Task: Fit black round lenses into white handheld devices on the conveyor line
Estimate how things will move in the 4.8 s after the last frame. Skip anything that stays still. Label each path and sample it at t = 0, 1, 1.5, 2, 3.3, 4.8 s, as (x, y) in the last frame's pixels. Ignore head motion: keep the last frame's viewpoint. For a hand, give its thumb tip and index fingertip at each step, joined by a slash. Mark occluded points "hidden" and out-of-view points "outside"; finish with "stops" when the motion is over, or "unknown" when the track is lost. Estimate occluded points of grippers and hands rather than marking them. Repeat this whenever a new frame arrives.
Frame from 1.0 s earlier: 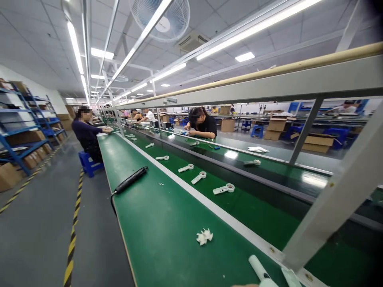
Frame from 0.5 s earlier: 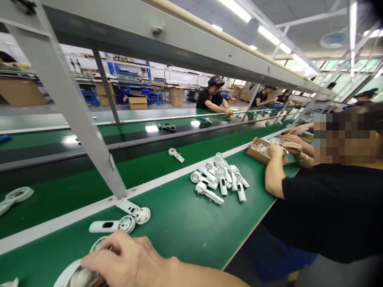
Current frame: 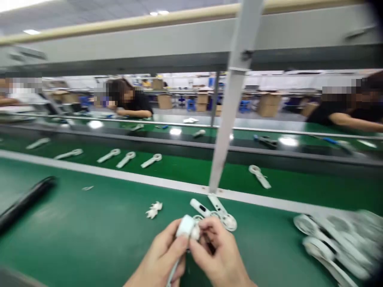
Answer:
black tweezers: hidden (177, 220) (227, 242) (318, 283) (279, 272) outside
white handheld fan housing with grille: (203, 210) (203, 210) (208, 217) (229, 251) (233, 267) (236, 268)
white handheld fan housing with open ring: (182, 243) (205, 238) stops
small white fan impeller: (195, 232) (146, 196) stops
left hand: (186, 238)/(188, 236) (181, 164)/(184, 157) (214, 227)/(216, 216) (236, 260)/(232, 245) (238, 271)/(242, 254) (241, 271)/(241, 257)
right hand: (188, 239)/(193, 234) (177, 219)/(175, 221) unknown

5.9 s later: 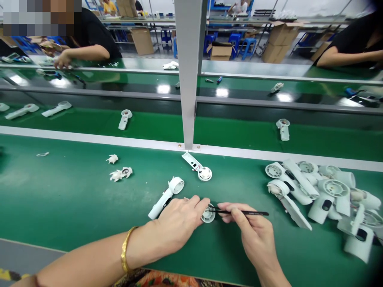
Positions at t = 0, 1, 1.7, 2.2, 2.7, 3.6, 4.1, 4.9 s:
black tweezers: (239, 212) (241, 216) (242, 240) (240, 242) (240, 211) (248, 244) (249, 237) (234, 210)
left hand: (200, 218)/(208, 203) (204, 214)/(209, 204) (208, 216)/(209, 205) (207, 214)/(209, 204) (205, 214)/(208, 205) (202, 219)/(206, 207) (203, 218)/(206, 206) (208, 217)/(208, 206)
right hand: (233, 211)/(225, 210) (233, 215)/(222, 213) (233, 234)/(223, 227) (230, 236)/(223, 229) (232, 207)/(222, 210) (239, 242)/(232, 234) (241, 235)/(234, 228) (229, 208)/(221, 217)

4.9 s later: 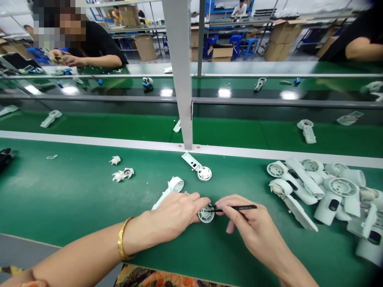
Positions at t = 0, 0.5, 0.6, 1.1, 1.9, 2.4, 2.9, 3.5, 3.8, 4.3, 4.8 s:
black tweezers: (232, 209) (230, 250) (228, 255) (247, 238) (246, 229) (244, 227) (243, 235) (244, 237) (243, 234) (242, 234) (239, 232)
right hand: (227, 207)/(220, 216) (223, 239)/(214, 229) (222, 248)/(211, 236) (236, 235)/(227, 229) (239, 228)/(232, 223) (235, 223)/(233, 220) (229, 228)/(228, 226) (235, 231)/(228, 227) (235, 228)/(228, 224) (231, 229)/(224, 225) (231, 224)/(224, 223)

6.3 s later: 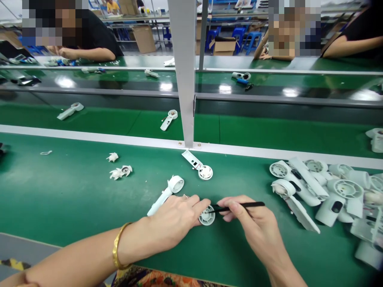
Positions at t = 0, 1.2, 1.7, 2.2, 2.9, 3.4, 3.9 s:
black tweezers: (236, 206) (248, 242) (251, 239) (242, 222) (221, 248) (221, 237) (263, 239)
white handheld fan housing with grille: (198, 215) (197, 215) (197, 215) (196, 216) (196, 213) (199, 219) (188, 211)
left hand: (203, 221)/(208, 205) (206, 222)/(207, 209) (207, 222)/(208, 208) (206, 223)/(205, 211) (202, 221)/(206, 202) (206, 229)/(212, 209) (195, 222)/(200, 200)
right hand: (231, 201)/(222, 206) (235, 238)/(226, 236) (240, 235)/(232, 233) (234, 218)/(224, 218) (219, 257)/(206, 248) (231, 259)/(221, 253) (264, 235)/(255, 228)

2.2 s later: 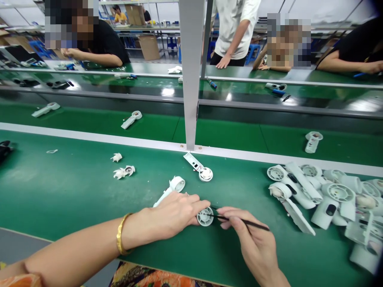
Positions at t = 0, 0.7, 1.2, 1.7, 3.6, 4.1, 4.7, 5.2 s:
black tweezers: (241, 221) (220, 245) (220, 235) (260, 236) hidden hidden hidden hidden
white handheld fan housing with grille: (196, 216) (196, 214) (199, 219) (189, 211) hidden (91, 150) hidden hidden
left hand: (206, 222)/(205, 210) (202, 221)/(206, 203) (206, 228)/(212, 208) (195, 221)/(201, 199) unknown
right hand: (233, 217)/(224, 217) (219, 254)/(206, 244) (230, 257)/(220, 250) (262, 232)/(253, 226) unknown

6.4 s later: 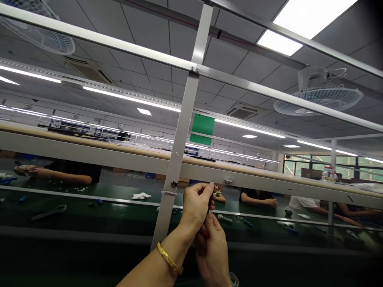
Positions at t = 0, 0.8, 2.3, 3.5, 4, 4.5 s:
left hand: (215, 183)/(216, 192) (218, 184)/(220, 191) (211, 183)/(216, 192) outside outside unknown
right hand: (208, 212)/(202, 217) (216, 213)/(210, 228) (203, 206)/(203, 201) unknown

